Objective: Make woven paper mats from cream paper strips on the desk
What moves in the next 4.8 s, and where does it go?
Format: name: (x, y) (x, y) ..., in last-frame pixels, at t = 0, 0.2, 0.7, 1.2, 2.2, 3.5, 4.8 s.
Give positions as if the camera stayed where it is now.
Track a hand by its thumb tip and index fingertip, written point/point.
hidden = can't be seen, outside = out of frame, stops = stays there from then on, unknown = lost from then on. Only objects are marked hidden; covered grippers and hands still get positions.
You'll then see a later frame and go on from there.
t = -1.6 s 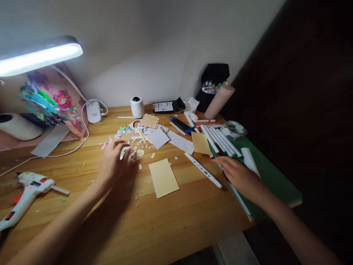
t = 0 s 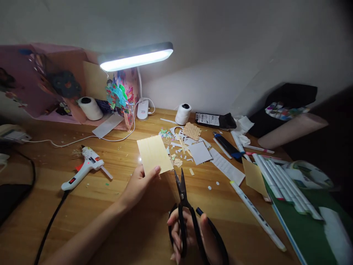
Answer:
black scissors: (186, 210) (185, 209) (187, 210) (187, 209) (188, 210) (193, 209) (197, 206)
cream paper sheet with drawn lines: (154, 155) (160, 159) (163, 164) (164, 164) (166, 168) (172, 174) (177, 182)
left hand: (159, 167)/(157, 178) (164, 173)/(162, 182) (168, 179)/(165, 189) (168, 179)/(166, 188) (171, 184)/(165, 195) (178, 191)/(171, 203) (182, 200)/(175, 212)
right hand: (203, 213)/(170, 225) (202, 215)/(171, 228) (202, 218)/(171, 225) (201, 217)/(172, 224) (203, 222)/(177, 227) (199, 214)/(182, 224) (195, 210)/(186, 234)

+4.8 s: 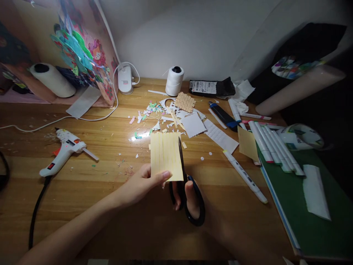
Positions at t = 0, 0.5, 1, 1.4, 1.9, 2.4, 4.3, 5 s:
black scissors: (185, 180) (190, 180) (193, 175) (200, 170) (194, 174) (175, 190) (176, 185) (174, 187)
cream paper sheet with drawn lines: (167, 157) (171, 162) (170, 160) (169, 156) (160, 142) (148, 132) (147, 140) (150, 142)
left hand: (171, 174)/(165, 185) (176, 178)/(171, 193) (175, 176)/(168, 189) (161, 161)/(159, 181) (151, 151)/(142, 166) (140, 145)/(133, 161) (157, 155)/(155, 155) (156, 157)/(152, 167)
right hand: (184, 182)/(176, 202) (188, 179)/(172, 196) (192, 170)/(183, 196) (181, 171)/(185, 180) (195, 172)/(182, 182) (183, 199)/(164, 200) (190, 193)/(167, 206) (183, 190)/(164, 201)

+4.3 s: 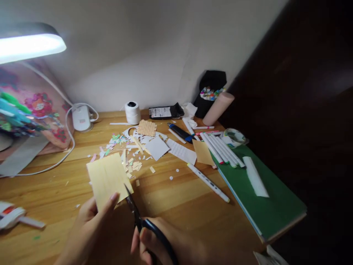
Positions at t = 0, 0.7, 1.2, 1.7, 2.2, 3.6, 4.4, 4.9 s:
black scissors: (141, 225) (143, 227) (143, 227) (143, 227) (144, 228) (148, 219) (149, 217) (151, 215)
cream paper sheet with drawn lines: (109, 180) (111, 182) (112, 183) (113, 183) (115, 183) (123, 188) (128, 191) (132, 195)
left hand: (120, 195)/(122, 193) (119, 198)/(116, 212) (119, 198)/(123, 206) (120, 197)/(126, 200) (121, 196)/(128, 196) (130, 202)/(135, 206) (133, 208)/(136, 215) (137, 213)/(141, 229)
right hand: (149, 231)/(137, 256) (149, 227)/(136, 250) (147, 230)/(136, 251) (146, 229)/(139, 252) (141, 233)/(141, 251) (147, 222)/(142, 240) (149, 217)/(142, 238) unknown

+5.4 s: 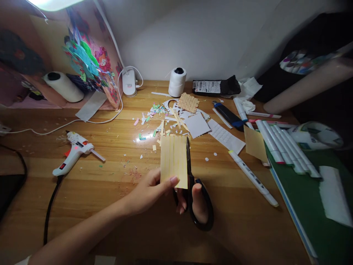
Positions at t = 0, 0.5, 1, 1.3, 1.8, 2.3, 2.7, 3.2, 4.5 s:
black scissors: (191, 180) (191, 180) (190, 179) (182, 181) (175, 189) (175, 189) (176, 188) (177, 187) (183, 185)
cream paper sheet with drawn lines: (174, 161) (174, 161) (174, 160) (158, 145) (154, 141) (156, 143) (156, 144) (159, 146) (168, 155)
left hand: (178, 178)/(181, 189) (179, 178)/(176, 190) (178, 176)/(176, 189) (164, 157)/(159, 170) (161, 155)/(156, 168) (163, 158)/(159, 170) (163, 158)/(159, 170) (166, 160)/(161, 173) (173, 170)/(168, 183)
right hand: (195, 183)/(182, 202) (193, 184)/(175, 196) (192, 183)/(177, 194) (197, 187)/(170, 196) (185, 197)/(166, 207) (185, 197)/(167, 206) (181, 200)/(171, 208) (182, 195)/(172, 206) (186, 190)/(173, 200)

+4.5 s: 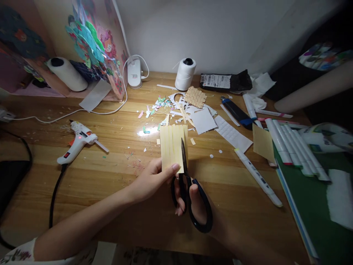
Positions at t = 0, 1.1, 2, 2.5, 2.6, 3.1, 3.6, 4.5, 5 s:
black scissors: (187, 180) (192, 177) (193, 175) (190, 174) (185, 176) (178, 184) (179, 183) (180, 181) (181, 178)
cream paper sheet with drawn lines: (173, 149) (178, 155) (179, 157) (175, 148) (165, 138) (160, 133) (162, 135) (161, 136) (166, 140)
left hand: (178, 165)/(172, 177) (186, 172)/(181, 187) (185, 171)/(179, 188) (169, 155)/(163, 170) (162, 147)/(154, 162) (158, 144)/(148, 158) (160, 145)/(150, 159) (162, 145)/(155, 159) (166, 149)/(158, 163)
right hand: (191, 184)/(176, 194) (195, 179)/(180, 197) (196, 177)/(180, 189) (204, 182)/(177, 191) (202, 186)/(173, 192) (190, 196)/(170, 202) (188, 196)/(171, 202) (182, 190)/(175, 199) (186, 184)/(177, 196)

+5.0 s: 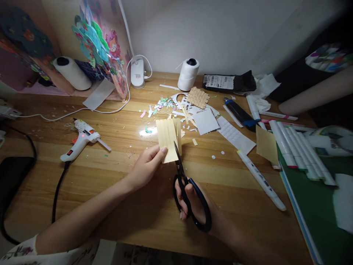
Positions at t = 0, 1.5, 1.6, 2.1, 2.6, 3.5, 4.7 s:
black scissors: (183, 178) (184, 182) (185, 183) (186, 183) (189, 182) (193, 178) (178, 187)
cream paper sheet with drawn lines: (168, 140) (169, 155) (170, 155) (172, 159) (176, 165) (180, 161) (158, 133)
left hand: (168, 148)/(160, 163) (168, 151)/(165, 164) (169, 151)/(165, 164) (172, 156)/(171, 168) (175, 160)/(175, 172) (181, 168)/(185, 178) (162, 142)/(152, 154)
right hand: (188, 185)/(178, 197) (186, 190)/(177, 200) (188, 190)/(177, 200) (187, 189)/(179, 203) (190, 187)/(183, 207) (193, 182)/(187, 204) (189, 197)/(174, 207)

